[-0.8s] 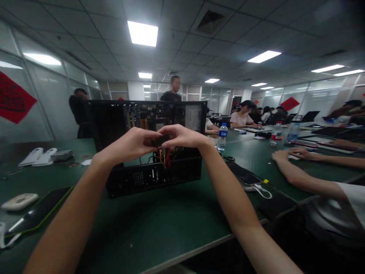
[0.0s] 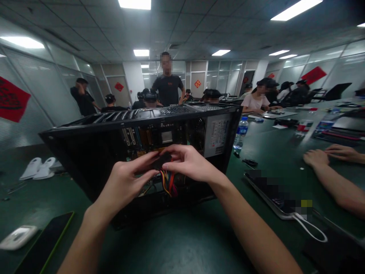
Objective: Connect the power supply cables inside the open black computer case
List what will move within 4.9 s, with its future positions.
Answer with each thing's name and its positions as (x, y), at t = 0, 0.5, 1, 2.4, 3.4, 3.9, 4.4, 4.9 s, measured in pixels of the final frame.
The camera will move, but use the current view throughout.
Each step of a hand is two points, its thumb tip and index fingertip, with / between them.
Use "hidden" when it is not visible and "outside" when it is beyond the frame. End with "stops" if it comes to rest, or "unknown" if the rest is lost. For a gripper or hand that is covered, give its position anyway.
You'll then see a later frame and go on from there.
multicolored power cable bundle with black connector: (167, 177) (167, 175) (165, 167) (169, 169) stops
left hand: (159, 174)/(159, 154) (159, 170)/(163, 160) (163, 159)/(165, 153) (164, 165)/(161, 167) (167, 165)/(166, 170) (167, 164)/(166, 169) (164, 161)/(162, 164) (165, 162)/(163, 163)
right hand: (162, 171)/(158, 159) (163, 166)/(158, 157) (162, 155)/(160, 147) (169, 163)/(172, 164) (172, 164)/(172, 163) (170, 161)/(171, 159) (174, 161)/(172, 164) (175, 162)/(172, 167)

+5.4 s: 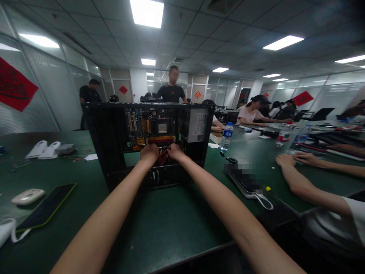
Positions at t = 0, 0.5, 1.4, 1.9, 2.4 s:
right hand: (167, 152)/(165, 156) (169, 149)/(167, 152) (163, 160)/(162, 163) stops

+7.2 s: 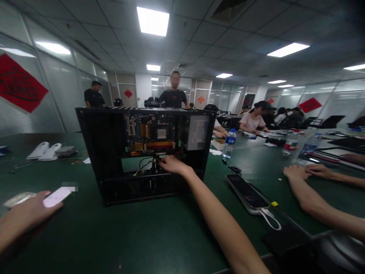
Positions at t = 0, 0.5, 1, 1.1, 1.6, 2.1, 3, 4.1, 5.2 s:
smartphone with green-edged case: (57, 197) (53, 201) (47, 208) stops
right hand: (159, 165)/(162, 170) (155, 170)/(152, 173) (150, 173)/(151, 175) (150, 171)/(150, 172) (153, 156)/(157, 156) (158, 150)/(161, 152) (163, 145)/(164, 146) (164, 154)/(164, 155) (163, 154)/(164, 155)

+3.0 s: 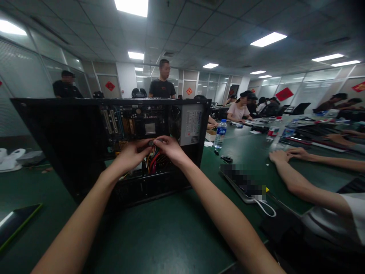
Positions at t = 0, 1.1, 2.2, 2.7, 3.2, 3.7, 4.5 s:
left hand: (154, 149)/(157, 142) (147, 158)/(147, 163) (147, 156)/(145, 160) (150, 157)/(146, 155) (150, 155)/(146, 154) (149, 157)/(147, 162) (151, 163)/(150, 171)
right hand: (152, 142)/(153, 142) (154, 152)/(155, 153) (153, 152)/(154, 152) (152, 152)/(153, 152) (152, 151)/(153, 152) (154, 152)/(153, 152) (158, 152)/(158, 153)

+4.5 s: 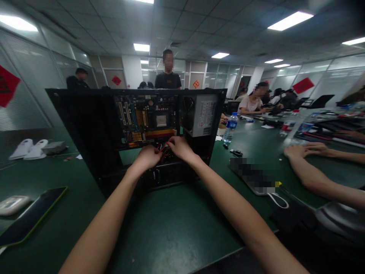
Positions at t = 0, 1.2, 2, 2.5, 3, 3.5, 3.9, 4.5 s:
left hand: (162, 153)/(161, 161) (161, 155)/(160, 160) (161, 154)/(159, 158) (158, 147)/(157, 152) (157, 146)/(156, 148) (157, 145)/(155, 146) (153, 143)/(153, 145) (155, 148)/(158, 148)
right hand: (168, 143)/(167, 145) (170, 147)/(169, 149) (170, 147)/(169, 149) (170, 146)/(168, 147) (170, 146)/(168, 147) (170, 145)/(168, 146) (169, 144)/(169, 146) (165, 155)/(167, 160)

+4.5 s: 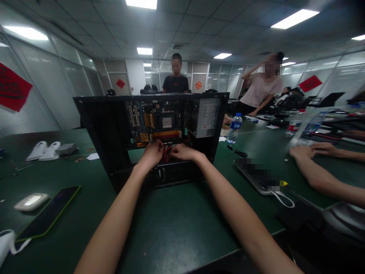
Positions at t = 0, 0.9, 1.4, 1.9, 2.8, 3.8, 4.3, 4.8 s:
multicolored power cable bundle with black connector: (166, 154) (168, 154) (170, 154) (172, 153) (167, 149) (161, 149) (170, 148) (167, 146)
left hand: (162, 149)/(164, 148) (165, 154)/(167, 153) (164, 153)/(165, 152) (163, 155)/(166, 154) (168, 151)/(167, 153) (157, 139)/(154, 144) (156, 149)/(158, 140) (163, 149)/(163, 133)
right hand: (171, 156)/(173, 160) (171, 158)/(172, 161) (172, 166)/(172, 168) (179, 165)/(177, 162) (172, 150)/(167, 151) (158, 145)/(156, 148) (165, 133)/(170, 140) (165, 136)/(163, 129)

